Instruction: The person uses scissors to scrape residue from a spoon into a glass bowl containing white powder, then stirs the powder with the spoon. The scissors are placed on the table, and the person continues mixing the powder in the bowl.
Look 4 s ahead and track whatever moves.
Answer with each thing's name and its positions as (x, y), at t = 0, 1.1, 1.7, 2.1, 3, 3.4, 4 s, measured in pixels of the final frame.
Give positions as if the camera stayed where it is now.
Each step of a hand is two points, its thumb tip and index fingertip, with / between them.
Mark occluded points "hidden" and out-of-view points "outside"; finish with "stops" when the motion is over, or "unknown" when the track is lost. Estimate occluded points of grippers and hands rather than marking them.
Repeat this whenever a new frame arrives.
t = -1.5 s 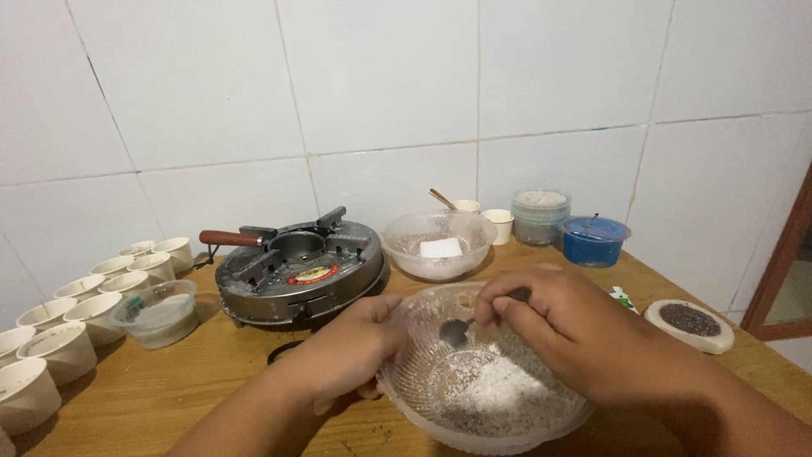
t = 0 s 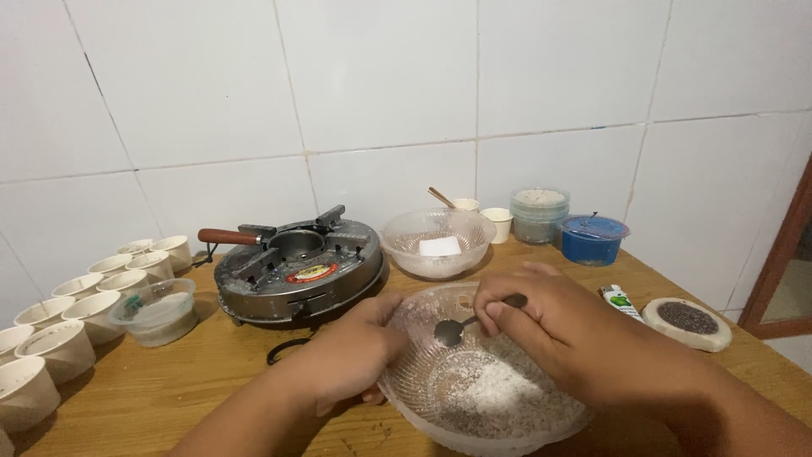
metal spoon: (473, 320) (475, 319) (466, 314) (475, 337) (486, 287) (474, 308) (464, 308)
left hand: (402, 347)/(438, 322) (406, 347)/(440, 313) (406, 350)/(439, 329) (405, 352)/(449, 320) (412, 310)/(405, 345) (412, 319)/(446, 316) (409, 322)/(443, 316)
right hand: (489, 304)/(499, 341) (489, 299)/(497, 337) (483, 307)/(477, 337) (483, 322)/(491, 357) (501, 276)/(482, 303) (480, 299)/(476, 331) (481, 306)/(462, 329)

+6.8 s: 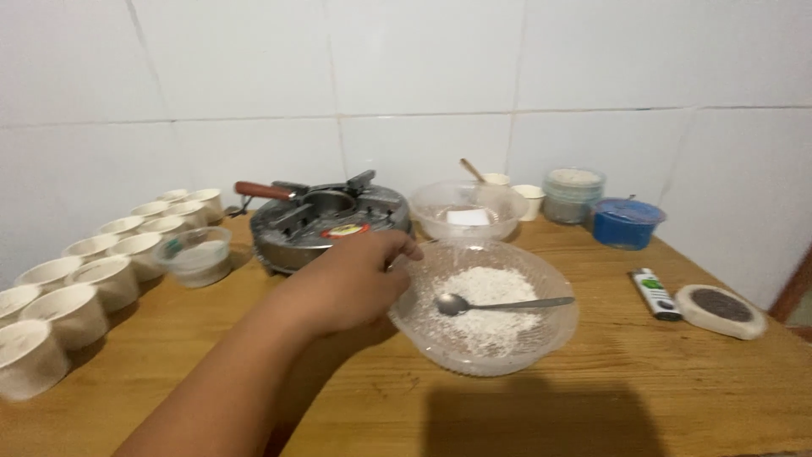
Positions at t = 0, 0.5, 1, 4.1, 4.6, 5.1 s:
clear ribbed bowl of white powder: (483, 306) (477, 306) (460, 305) stops
left hand: (397, 273)/(417, 267) (401, 275)/(411, 273) (384, 266)/(396, 265) (374, 267)/(389, 265) (377, 269)/(389, 269) (379, 266)/(394, 273)

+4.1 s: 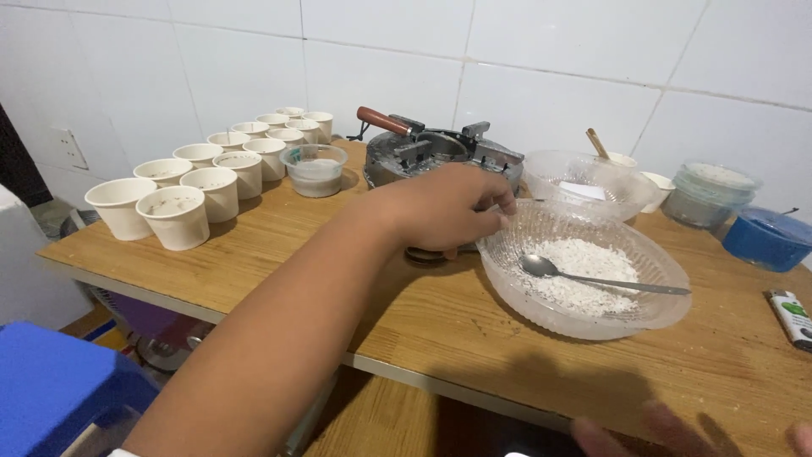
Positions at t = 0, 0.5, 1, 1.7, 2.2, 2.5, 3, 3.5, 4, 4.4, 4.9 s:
clear ribbed bowl of white powder: (582, 269) (582, 269) (582, 269) (582, 269) (582, 269) (582, 269) (582, 269) (589, 285) (584, 285) (581, 295) (573, 288)
metal spoon: (594, 279) (594, 279) (594, 279) (594, 279) (594, 279) (597, 287) (602, 286) (592, 292) (608, 241) (608, 253) (615, 208)
left hand: (500, 218)/(507, 222) (503, 221)/(507, 226) (504, 218)/(509, 231) (520, 220)/(507, 230) (513, 221)/(515, 230) (511, 223)/(512, 236) (515, 227)/(469, 235) (522, 225)/(473, 239) (506, 234)/(512, 245) (500, 232)/(532, 236) (489, 221)/(517, 242)

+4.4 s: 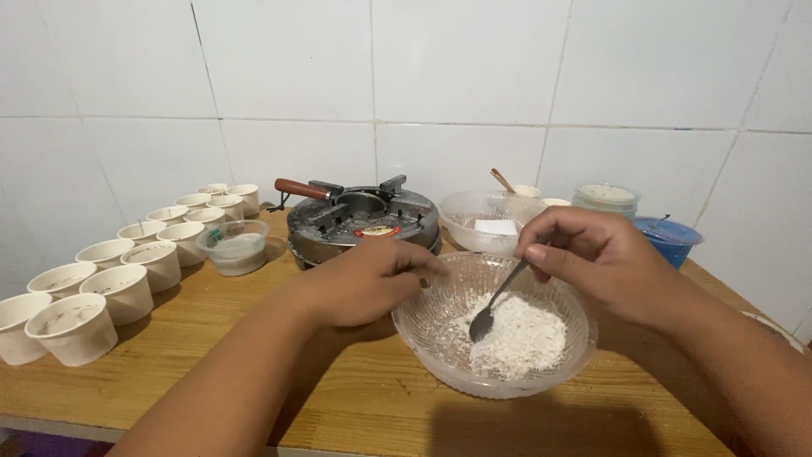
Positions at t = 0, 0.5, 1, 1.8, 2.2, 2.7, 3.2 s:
clear ribbed bowl of white powder: (495, 325) (486, 320) (482, 316) stops
metal spoon: (505, 284) (504, 242) (505, 263) (515, 266) (536, 275) (526, 278) (506, 254)
left hand: (414, 278)/(448, 276) (403, 270)/(436, 284) (405, 270)/(427, 290) stops
right hand: (528, 253)/(516, 258) (546, 221)/(526, 230) (541, 221)/(524, 246) (547, 211)/(532, 245) (541, 215)/(537, 256) (544, 208)/(536, 245) (551, 202)/(528, 229)

